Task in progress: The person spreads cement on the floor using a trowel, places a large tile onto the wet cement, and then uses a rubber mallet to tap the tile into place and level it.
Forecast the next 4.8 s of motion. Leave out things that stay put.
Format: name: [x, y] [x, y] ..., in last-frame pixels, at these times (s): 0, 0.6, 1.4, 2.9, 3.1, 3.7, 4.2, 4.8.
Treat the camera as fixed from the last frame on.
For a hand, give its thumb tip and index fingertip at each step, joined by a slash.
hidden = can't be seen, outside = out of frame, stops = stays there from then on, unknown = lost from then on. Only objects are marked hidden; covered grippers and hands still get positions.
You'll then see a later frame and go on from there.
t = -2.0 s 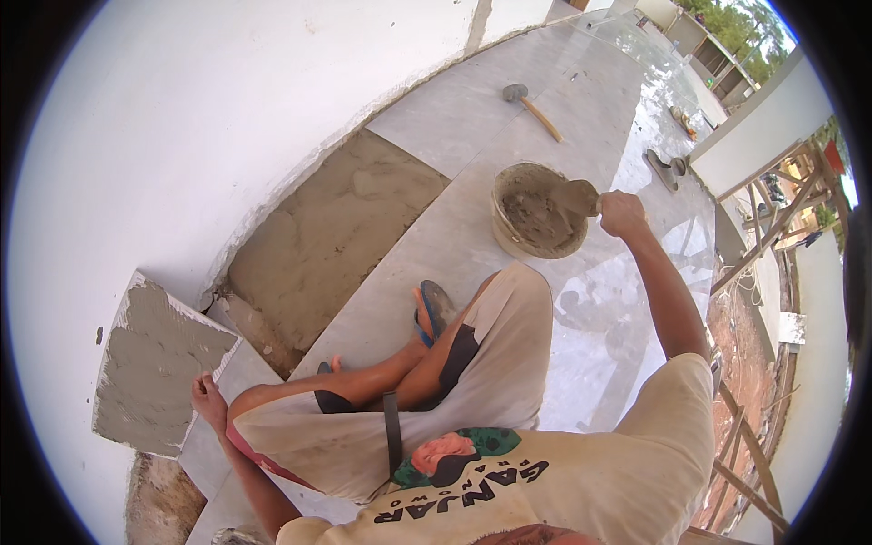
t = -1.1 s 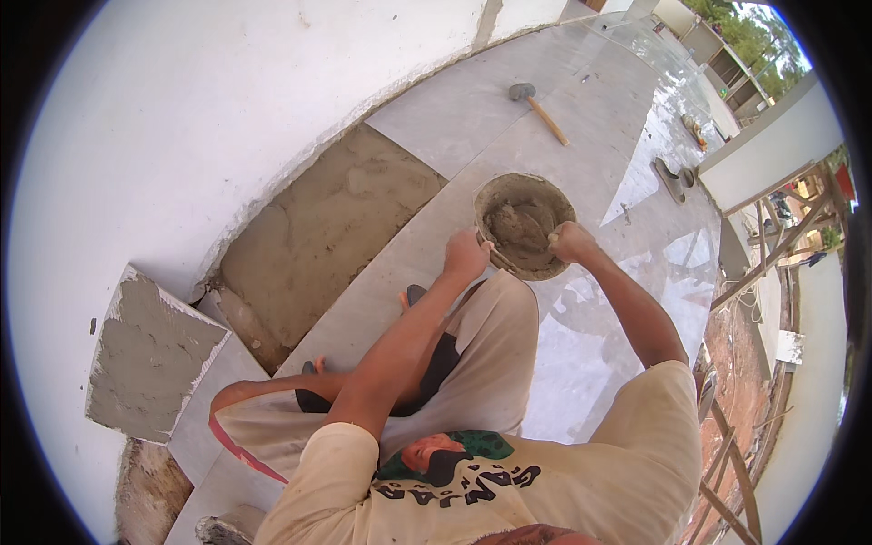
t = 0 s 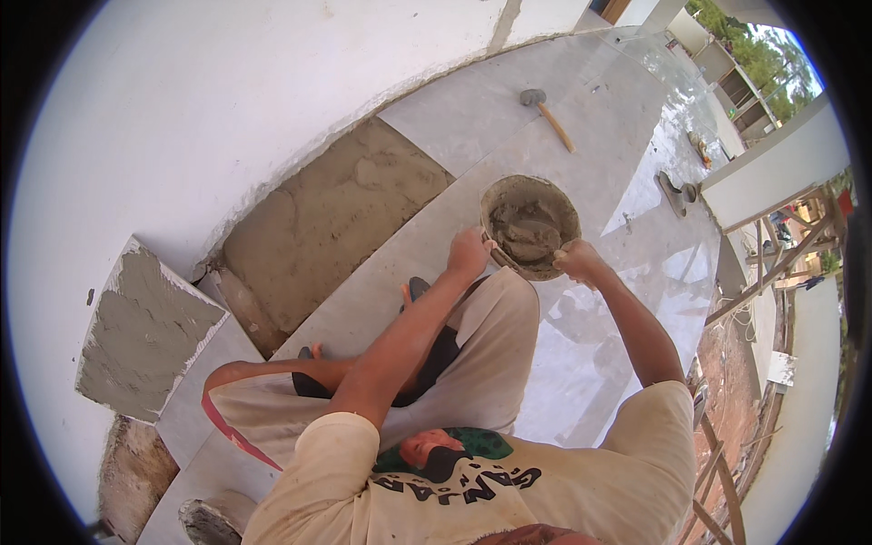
trowel with wooden handle: [540, 248] [532, 248] [390, 156] [327, 188] [311, 194] [372, 155] [328, 205] [322, 226]
left hand: [494, 244]/[484, 241] [429, 192]/[417, 175] unknown
right hand: [558, 260]/[563, 264] [549, 266]/[550, 270] [417, 183]/[418, 181] [339, 202]/[348, 204] [322, 201]/[334, 199] [386, 158]/[395, 153] [345, 205]/[357, 209] [346, 220]/[356, 214]

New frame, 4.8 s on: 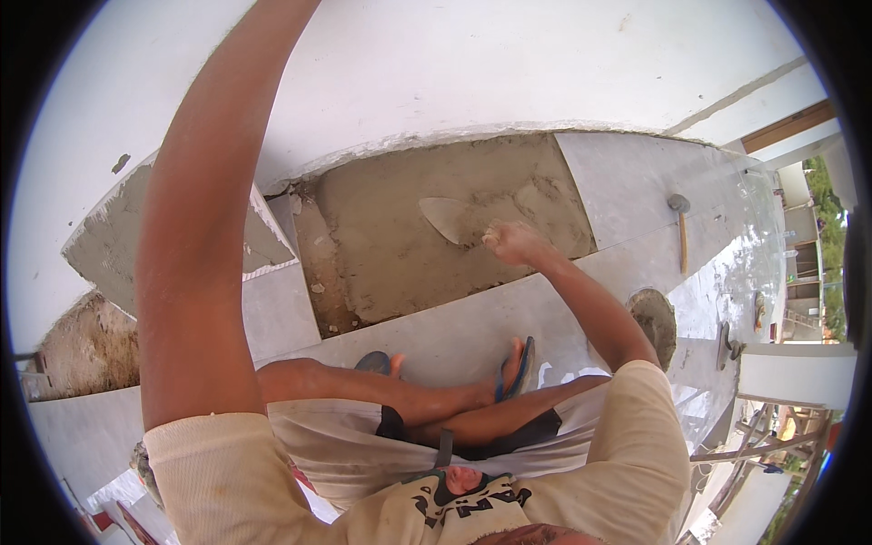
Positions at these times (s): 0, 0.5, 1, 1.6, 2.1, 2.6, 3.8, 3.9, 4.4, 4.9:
trowel with wooden handle: [456, 222] [541, 195] [542, 202] [441, 222] [518, 231] [540, 240] [638, 347] [635, 364] [658, 320] [587, 206]
right hand: [489, 234]/[496, 231] [550, 214]/[558, 216] [549, 218]/[547, 231] [464, 250]/[476, 248] [516, 257]/[525, 259] [546, 264]/[554, 271] [642, 376]/[644, 386] [644, 378]/[644, 388] [665, 350]/[658, 351] [584, 236]/[594, 233]

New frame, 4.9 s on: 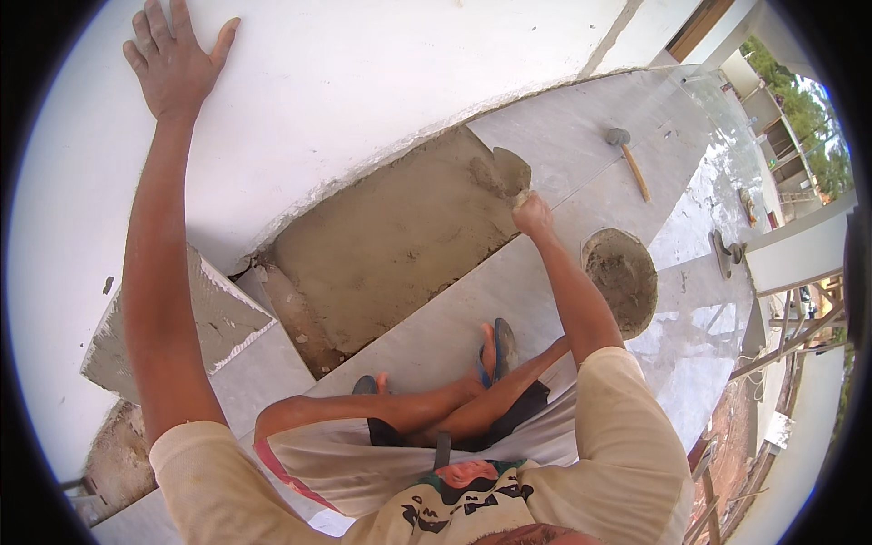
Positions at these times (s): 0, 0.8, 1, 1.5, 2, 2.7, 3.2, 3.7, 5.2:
trowel with wooden handle: [514, 177] [518, 214] [516, 218] [515, 215] [509, 210] [466, 168] [441, 159] [466, 162] [491, 178]
left hand: [240, 16]/outside [233, 21]/outside [224, 23]/outside [226, 23]/outside [231, 21]/outside [237, 20]/outside [196, 32]/[160, 2] [207, 22]/[154, 0] [231, 20]/outside
right hand: [521, 206]/[531, 199] [509, 233]/[507, 240] [506, 230]/[501, 235] [505, 209]/[501, 208] [493, 192]/[485, 192] [446, 166]/[440, 166] [445, 170]/[445, 179] [472, 177]/[476, 183] [496, 201]/[499, 204]

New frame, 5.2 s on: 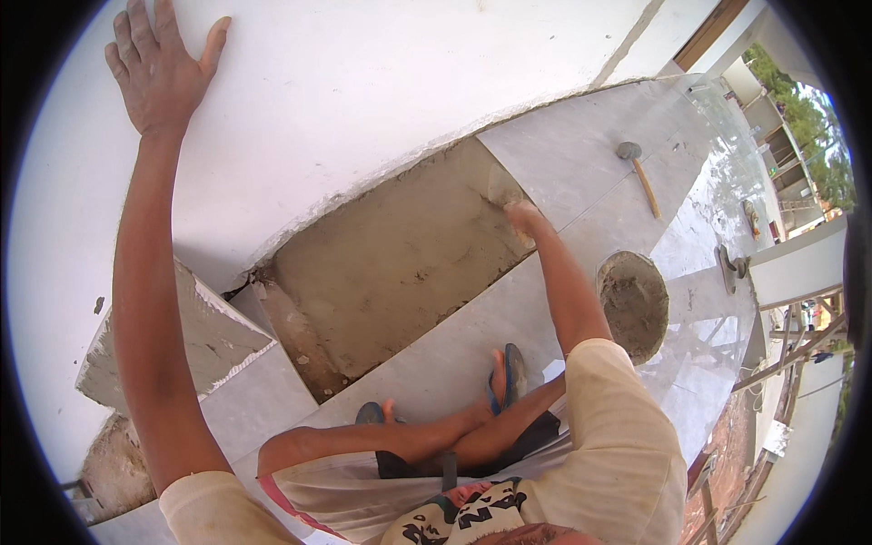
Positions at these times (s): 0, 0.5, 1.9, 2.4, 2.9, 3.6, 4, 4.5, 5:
trowel with wooden handle: [503, 193] [476, 194] [507, 228] [526, 244] [543, 249] [527, 236] [503, 220] [504, 221] [527, 239]
right hand: [507, 217]/[509, 220] [483, 208]/[480, 216] [502, 251]/[505, 252] [521, 264]/[516, 272] [529, 267]/[525, 279] [517, 238]/[510, 240] [488, 218]/[479, 217] [486, 221]/[479, 225] [511, 231]/[499, 232]

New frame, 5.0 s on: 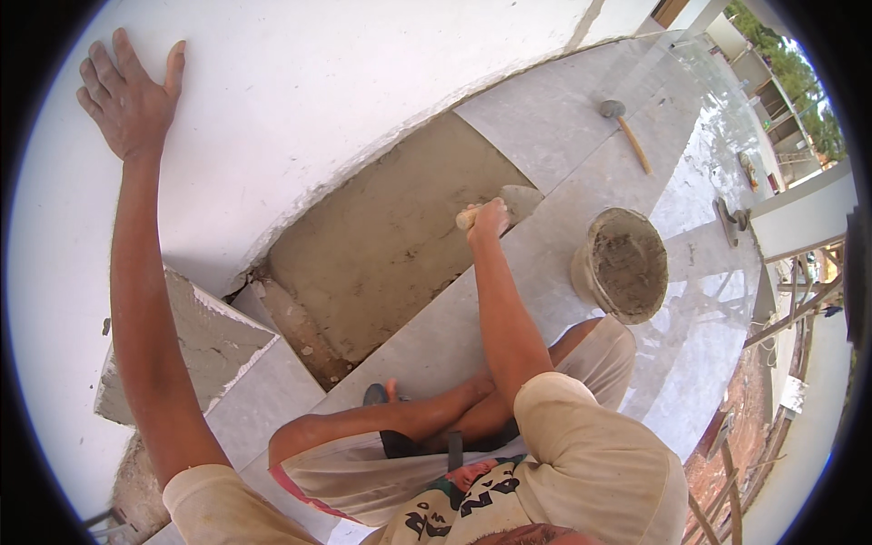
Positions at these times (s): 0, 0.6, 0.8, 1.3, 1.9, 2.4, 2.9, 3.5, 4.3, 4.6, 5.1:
trowel with wooden handle: [514, 204] [509, 203] [482, 209] [537, 208] [666, 278] [647, 292] stops
large gray tile with mortar-coated back: [203, 342] [203, 342] [203, 342] [203, 342] [203, 342] [203, 342] [203, 342] [203, 342] [203, 342] [138, 383] [141, 383]
left hand: [184, 43]/[131, 27] [187, 40]/[131, 25] [173, 39]/[117, 25] [193, 122]/[155, 97] [308, 439]/[298, 432] [402, 507]/[374, 525] [395, 505]/[369, 521] [400, 507]/[382, 519] [146, 445]/[157, 446] [131, 431]/[143, 422] [133, 438]/[146, 436]
right hand: [497, 199]/[486, 201] [489, 192]/[482, 195] [466, 210]/[459, 216] [546, 247]/[542, 249] [674, 269]/[676, 273] [596, 139]/[598, 113] [232, 213]/[240, 189] [220, 312]/[238, 310] [220, 264]/[225, 269] [217, 254]/[224, 258] [225, 263]/[228, 275]

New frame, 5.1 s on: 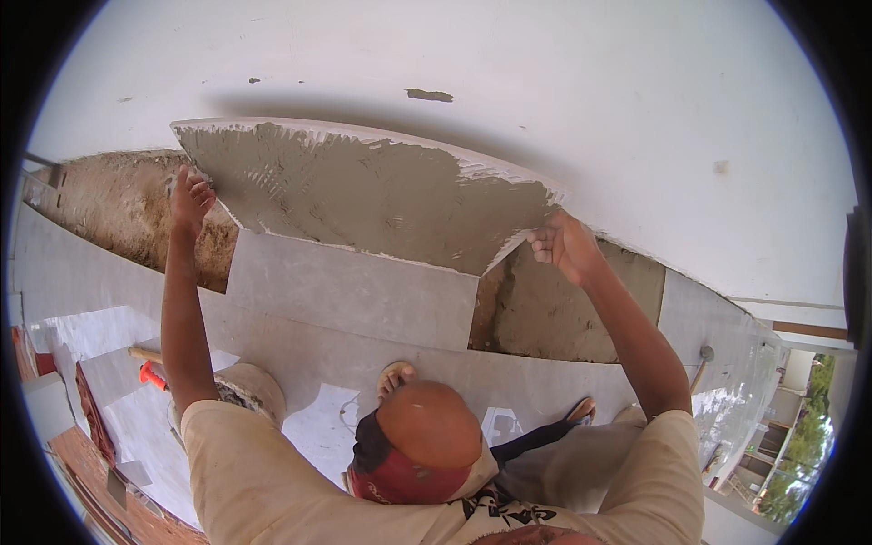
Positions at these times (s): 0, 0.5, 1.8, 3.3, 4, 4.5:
large gray tile with mortar-coated back: [375, 192] [367, 277] [574, 351] [602, 310] [589, 307] [590, 304]
left hand: [187, 165]/[203, 176] [172, 214]/[184, 219] [443, 314]/[425, 283] [504, 283]/[495, 283] [502, 276]/[489, 281] [497, 268]/[482, 276]
right hand: [553, 216]/[540, 223] [517, 296]/[506, 298] [655, 373]/[647, 373] [658, 342]/[657, 335] [649, 341]/[650, 333] [646, 343]/[647, 332]

